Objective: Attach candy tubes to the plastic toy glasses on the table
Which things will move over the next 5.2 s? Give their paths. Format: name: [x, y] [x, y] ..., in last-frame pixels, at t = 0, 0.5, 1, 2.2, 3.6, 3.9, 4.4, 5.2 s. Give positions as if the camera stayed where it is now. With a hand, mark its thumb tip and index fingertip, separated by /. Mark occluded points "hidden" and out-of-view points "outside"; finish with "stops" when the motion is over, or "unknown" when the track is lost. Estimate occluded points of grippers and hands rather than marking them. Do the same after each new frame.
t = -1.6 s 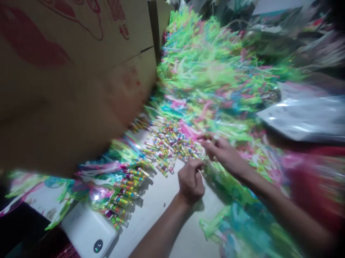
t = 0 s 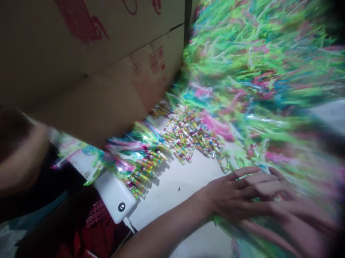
bunch of candy tubes with white caps: hidden hidden hidden [181, 156] [199, 160] [239, 184] [239, 214] outside
bunch of green and blue plastic toy glasses: [259, 226] [259, 235] [261, 222] [257, 223] stops
left hand: [273, 235]/[286, 205] [275, 234]/[286, 215] [249, 194]/[250, 195] [180, 175]/[179, 169] [187, 172]/[185, 159] [193, 159]/[189, 145] [183, 173]/[187, 162] [182, 168]/[185, 153]

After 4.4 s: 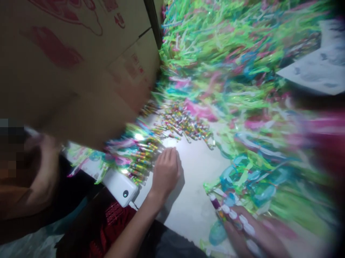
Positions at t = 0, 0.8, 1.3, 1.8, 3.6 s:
bunch of candy tubes with white caps: [220, 177] [227, 222] [231, 220] [234, 222] hidden
left hand: [174, 157]/[176, 148] [172, 153]/[173, 140] [174, 149]/[175, 138] [173, 146]/[173, 136] [168, 159]/[170, 153]

